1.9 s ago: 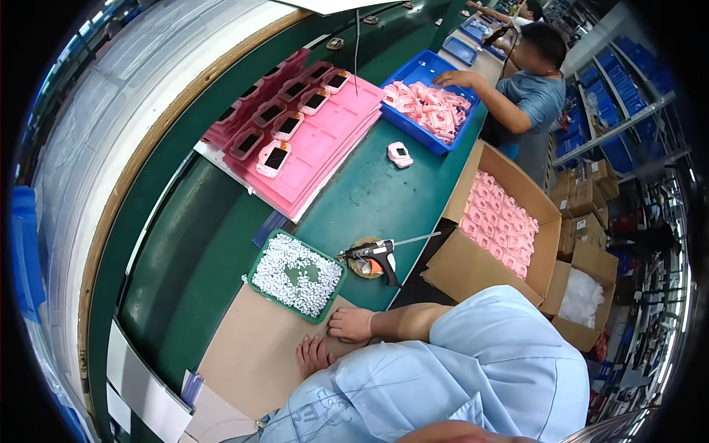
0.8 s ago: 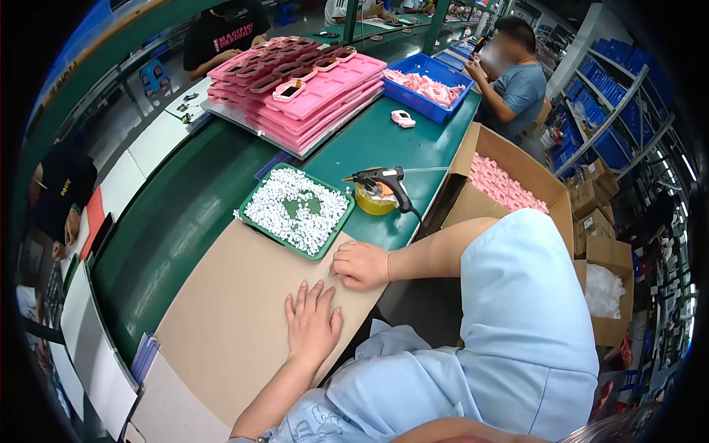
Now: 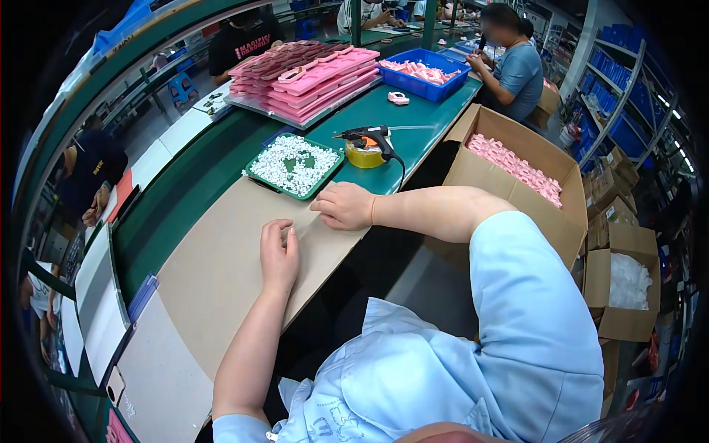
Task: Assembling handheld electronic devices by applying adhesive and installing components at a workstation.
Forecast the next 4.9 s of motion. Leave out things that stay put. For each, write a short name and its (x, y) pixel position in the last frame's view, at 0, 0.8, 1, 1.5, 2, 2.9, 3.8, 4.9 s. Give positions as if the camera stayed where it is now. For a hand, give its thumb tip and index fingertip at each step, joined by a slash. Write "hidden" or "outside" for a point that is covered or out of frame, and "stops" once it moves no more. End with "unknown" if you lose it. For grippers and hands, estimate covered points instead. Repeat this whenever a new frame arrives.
left hand: (294, 235)/(291, 225) (192, 253)/(201, 238) (188, 253)/(195, 240) (193, 243)/(205, 231) (193, 247)/(208, 246) (194, 254)/(214, 250) (194, 247)/(214, 245) (196, 241)/(218, 233)
right hand: (323, 217)/(317, 208) (198, 249)/(197, 245) (194, 247)/(191, 251) (207, 222)/(204, 236) (212, 233)/(208, 249) (224, 265)/(215, 258) (215, 268)/(205, 257) (216, 232)/(214, 252)

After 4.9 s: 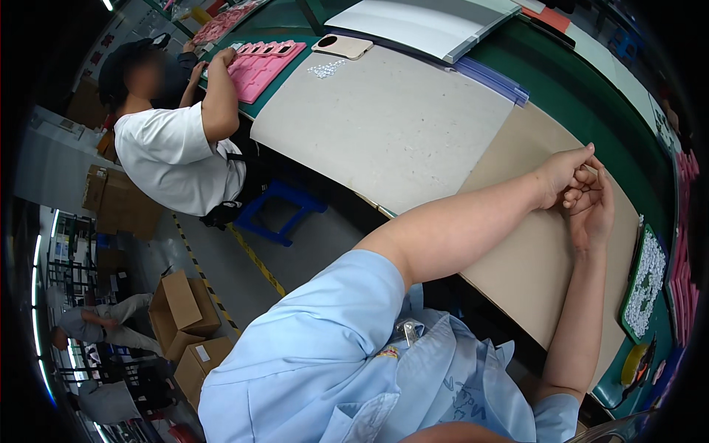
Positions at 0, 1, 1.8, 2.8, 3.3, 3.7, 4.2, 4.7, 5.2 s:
left hand: (584, 144)/(595, 177) (582, 155)/(602, 157) (595, 170)/(609, 165) (592, 172)/(601, 163) (596, 186)/(609, 171) (595, 188)/(612, 179) (594, 186)/(610, 173) (596, 191)/(613, 180) (598, 187)/(608, 172)
right hand: (599, 178)/(579, 176) (623, 181)/(600, 160) (627, 196)/(610, 174) (634, 200)/(619, 188) (635, 200)/(621, 199) stops

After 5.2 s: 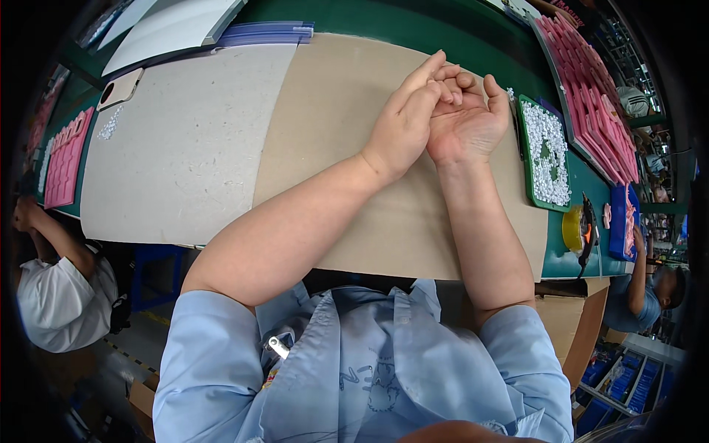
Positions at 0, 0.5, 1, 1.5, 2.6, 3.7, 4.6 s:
left hand: (432, 83)/(443, 60) (430, 85)/(442, 60) (426, 77)/(450, 69) (425, 70)/(444, 66) (394, 55)/(400, 48) (413, 79)/(420, 77) (388, 50)/(401, 61)
right hand: (492, 81)/(474, 86) (489, 79)/(473, 88) (488, 79)/(471, 89) (477, 79)/(462, 80) (407, 77)/(407, 66) (497, 114)/(503, 114) (512, 118)/(514, 121)

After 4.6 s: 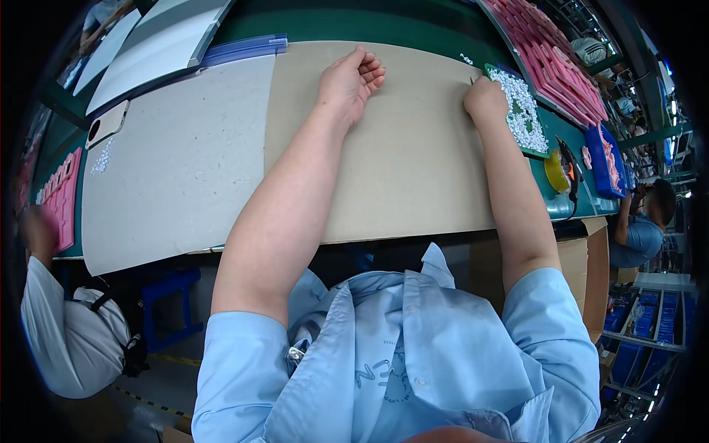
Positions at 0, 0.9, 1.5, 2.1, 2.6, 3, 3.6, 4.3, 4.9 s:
metal tweezers: (472, 81) (475, 38) (441, 52) (380, 84) (382, 80) (385, 85) (380, 92) (385, 86) (389, 85)
left hand: (360, 49)/(373, 56) (378, 61)/(387, 65) (367, 55)/(379, 60) (358, 53)/(369, 57) (362, 57)/(371, 59) (368, 58)/(380, 61) (359, 54)/(371, 55) (366, 58)/(374, 61) (373, 61)/(381, 63)
right hand: (479, 90)/(481, 92) (473, 48)/(482, 48) (438, 61)/(438, 73) (389, 85)/(385, 88) (390, 85)/(389, 85) (395, 90)/(393, 94) (392, 94)/(388, 98) (392, 88)/(393, 91) (395, 91)/(394, 96)

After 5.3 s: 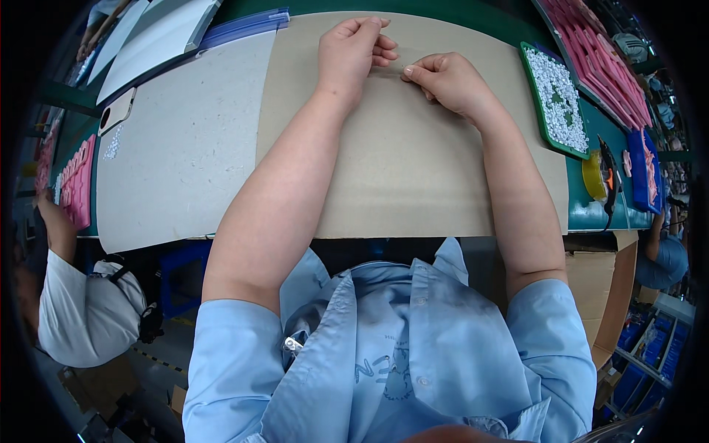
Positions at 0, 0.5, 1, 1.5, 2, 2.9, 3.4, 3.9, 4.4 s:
metal tweezers: (405, 72) (404, 58) (396, 62) (406, 61) (405, 56) (407, 64) stops
left hand: (382, 27)/(397, 30) (362, 22)/(374, 23) (374, 24)/(382, 27) (384, 30)/(389, 28) (381, 33)/(386, 34) (387, 33)/(389, 34) (381, 26)/(387, 35) (372, 18)/(379, 29) (371, 17)/(378, 30)
right hand: (411, 74)/(411, 83) (406, 66)/(404, 70) (404, 67)/(400, 70) (409, 68)/(406, 73) (405, 66)/(410, 62) (404, 72)/(411, 74) (405, 67)/(414, 73) (406, 71)/(407, 71) (402, 75)/(404, 77)

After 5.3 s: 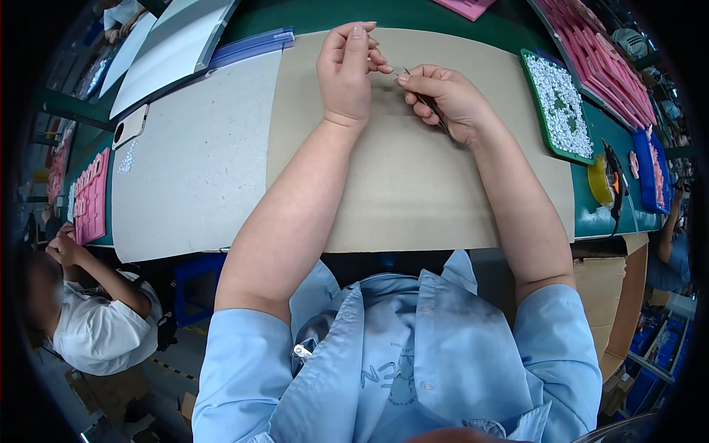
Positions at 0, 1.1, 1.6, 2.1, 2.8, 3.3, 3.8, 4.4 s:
metal tweezers: (430, 104) (428, 53) (418, 66) (417, 76) (423, 74) (455, 53) (440, 67) (424, 73)
empty pink compartment tray: (465, 7) (465, 7) (465, 7) (465, 7) (465, 7) (465, 7) outside (86, 242)
left hand: (360, 31)/(376, 28) (347, 32)/(367, 34) (332, 34)/(358, 38) (363, 34)/(382, 41) (404, 61)/(405, 57) (337, 37)/(331, 34) (275, 28)/(263, 21) (111, 250)/(108, 238)
right hand: (403, 79)/(404, 86) (424, 58)/(425, 55) (416, 73)/(417, 76) (407, 84)/(407, 87) (416, 74)/(417, 77) (441, 49)/(442, 49) (426, 66)/(426, 66) (413, 73)/(414, 74)

